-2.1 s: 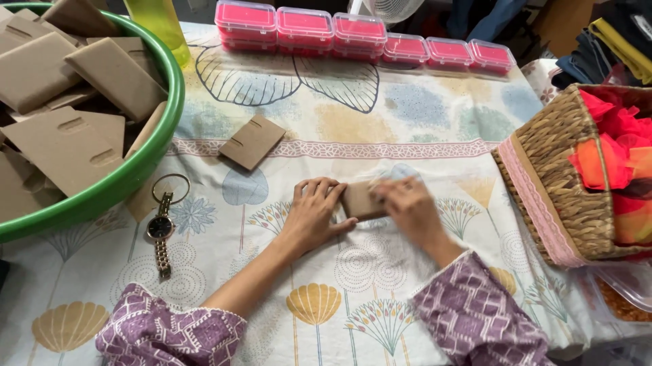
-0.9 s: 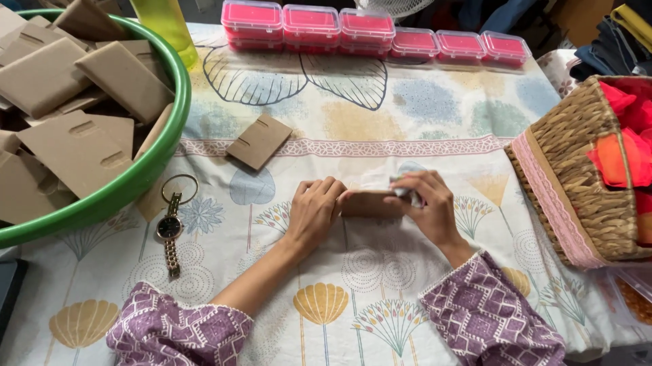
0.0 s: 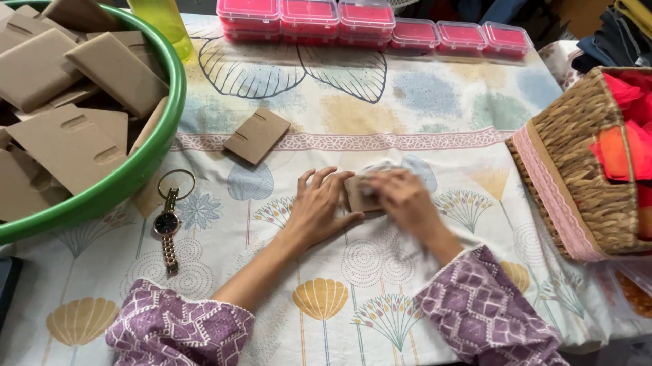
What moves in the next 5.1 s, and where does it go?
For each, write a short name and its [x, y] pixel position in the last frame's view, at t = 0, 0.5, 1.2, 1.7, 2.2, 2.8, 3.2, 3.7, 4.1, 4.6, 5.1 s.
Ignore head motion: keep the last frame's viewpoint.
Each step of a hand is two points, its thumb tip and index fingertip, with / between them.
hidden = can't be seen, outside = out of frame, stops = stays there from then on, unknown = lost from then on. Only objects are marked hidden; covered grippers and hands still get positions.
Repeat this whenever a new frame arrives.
tan rectangular board with grooves: [369, 193] [373, 195] [385, 194] [380, 202] [365, 201] [378, 193] [370, 197] [375, 200] [365, 196] [377, 187] [377, 185]
small floral wiping cloth: [375, 181] [395, 179] [434, 184] [414, 182] [367, 188] [362, 194] [389, 190] [410, 178] [386, 181] [354, 208] [354, 200]
left hand: [367, 223]/[348, 174] [367, 223]/[349, 178] [355, 196]/[345, 193] [355, 200]/[348, 180] [365, 232]/[351, 179] [365, 230]/[348, 187] [365, 220]/[343, 184] [343, 186]/[339, 190] [358, 203]/[343, 170] [357, 229]/[346, 174] [360, 225]/[347, 177]
right hand: [378, 194]/[367, 184] [394, 190]/[384, 178] [400, 195]/[407, 181] [399, 183]/[406, 166] [369, 209]/[360, 187] [366, 211]/[355, 191] [382, 217]/[378, 171] [390, 200]/[400, 175] [396, 183]/[390, 164] [364, 221]/[349, 205] [368, 218]/[360, 201]

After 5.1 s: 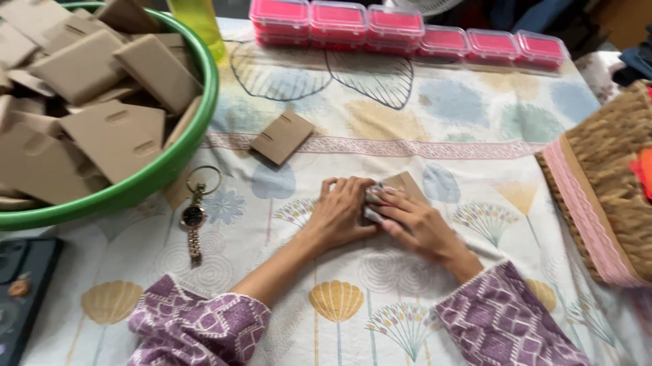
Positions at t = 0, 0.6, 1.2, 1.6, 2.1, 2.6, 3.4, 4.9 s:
tan rectangular board with grooves: [398, 189] [384, 197] [389, 194] [393, 196] [404, 204] [397, 203] stops
small floral wiping cloth: [374, 203] [403, 184] [419, 190] [435, 190] [438, 179] [411, 183] [404, 188] [406, 185]
left hand: [380, 229]/[368, 181] [382, 228]/[370, 179] [382, 222]/[368, 183] [371, 196]/[366, 186] [379, 211]/[366, 167] [387, 233]/[375, 176] [381, 225]/[367, 187] [385, 231]/[370, 175]
right hand: [388, 223]/[380, 205] [411, 199]/[401, 187] [409, 209]/[406, 182] [415, 201]/[418, 182] [421, 185]/[431, 166] [409, 198]/[401, 179] [397, 225]/[394, 182] [412, 198]/[403, 186]

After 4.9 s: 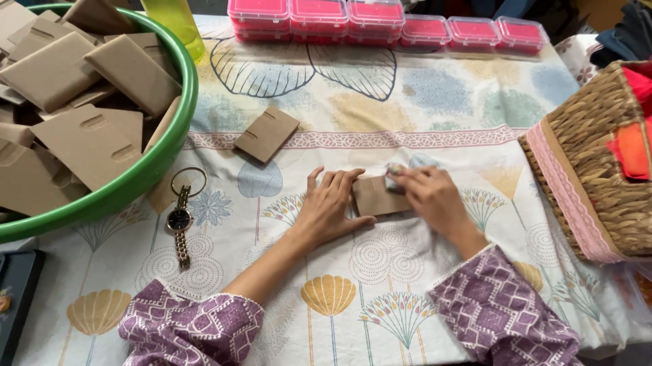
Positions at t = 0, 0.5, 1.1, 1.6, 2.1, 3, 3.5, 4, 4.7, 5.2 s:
tan rectangular board with grooves: [381, 195] [384, 192] [389, 200] [389, 200] [389, 200] [389, 200] [389, 200] [389, 200] [390, 205] [392, 194]
tan rectangular board with grooves: [267, 134] [267, 134] [277, 132] [328, 135] [387, 183] [404, 174] [406, 161] [393, 177] [383, 184] [389, 178]
small floral wiping cloth: [395, 178] [434, 160] [507, 155] [506, 162] stops
left hand: [376, 224]/[360, 169] [373, 220]/[355, 176] [311, 154]/[293, 119] [319, 137]/[296, 132] [364, 161]/[369, 177] [366, 179]/[393, 164] [391, 168]/[367, 111] [380, 164]/[383, 145] [370, 199]/[351, 154] [355, 190]/[367, 146]
right hand: [403, 191]/[394, 179] [438, 170]/[433, 166] [471, 156]/[491, 136] [408, 185]/[416, 155] [395, 206]/[407, 157] [426, 184]/[441, 195] [411, 184]/[425, 177] [422, 175]/[431, 145] [405, 187]/[414, 166] [402, 188]/[417, 150]

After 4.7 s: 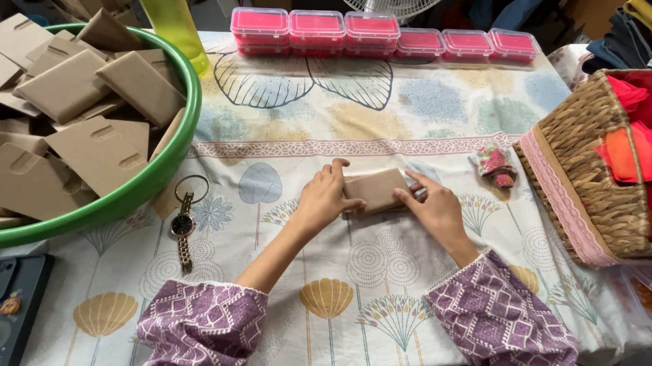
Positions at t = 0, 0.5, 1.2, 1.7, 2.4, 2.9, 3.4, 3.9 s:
tan rectangular board with grooves: [379, 209] [379, 197] [374, 179] [373, 180] [366, 204] stops
left hand: [363, 205]/[344, 162] [347, 197]/[358, 153] [353, 198]/[357, 177] [354, 197]/[355, 178] [351, 188]/[341, 170] [346, 221]/[346, 165] [345, 215]/[345, 165] [345, 220]/[344, 165]
right hand: [396, 193]/[405, 172] [393, 194]/[406, 157] [387, 201]/[389, 170] [388, 201]/[388, 176] [392, 197]/[396, 166] [378, 222]/[388, 170] [384, 217]/[391, 170] [378, 217]/[387, 168]

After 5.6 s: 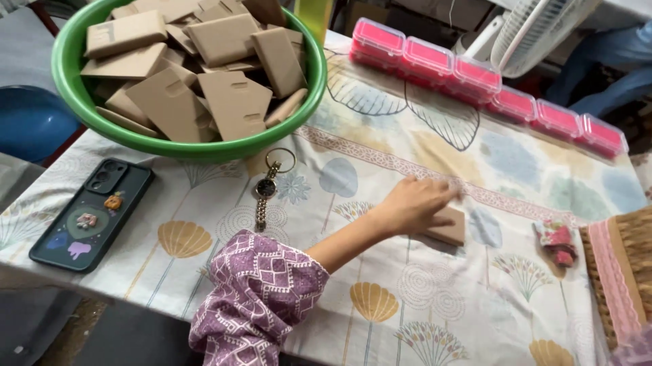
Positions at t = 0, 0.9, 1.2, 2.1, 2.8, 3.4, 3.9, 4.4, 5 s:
sheer pink mesh fabric: hidden [473, 176] [451, 161] [473, 175] [435, 217] [437, 209] [429, 218] [440, 183] [472, 181]
left hand: [451, 222]/[456, 189] [427, 152]/[433, 145] [418, 134]/[413, 121] [442, 180]/[431, 175] [450, 185]/[462, 158] [468, 177]/[459, 162] [447, 176]/[456, 158] [396, 129]/[402, 122] [415, 153]/[419, 157]
right hand: [614, 178]/[607, 163] [545, 174]/[548, 161] [524, 174]/[519, 164] [571, 160]/[581, 154] [455, 176]/[459, 166] [475, 170]/[472, 162] [449, 186]/[450, 179] [569, 168]/[569, 167] [595, 174]/[591, 177]

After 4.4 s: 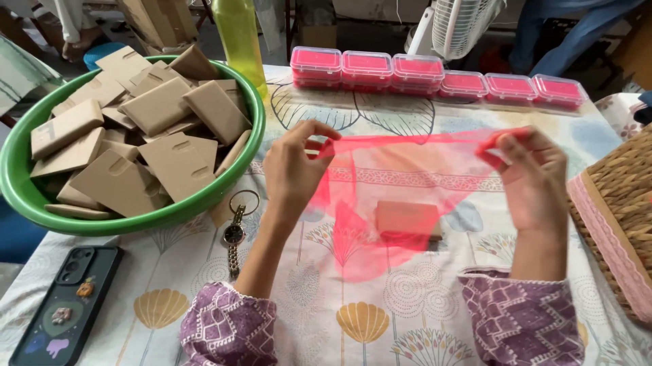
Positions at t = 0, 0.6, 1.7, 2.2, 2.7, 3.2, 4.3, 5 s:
sheer pink mesh fabric: [387, 188] [418, 178] [394, 184] [372, 151] [397, 199] [418, 255] [386, 250] [367, 220]
left hand: [331, 147]/[334, 139] [345, 169]/[355, 170] [392, 177]/[393, 173] [391, 201]/[392, 162] [364, 163]/[363, 154] [359, 165]/[357, 147] [342, 160]/[338, 145] [337, 157]/[340, 149]
right hand: [504, 141]/[505, 140] [540, 136]/[538, 140] [444, 178]/[448, 126] [451, 152]/[451, 144] [487, 146]/[484, 141] [483, 153]/[477, 150] [478, 167]/[484, 168] [465, 170]/[464, 172]

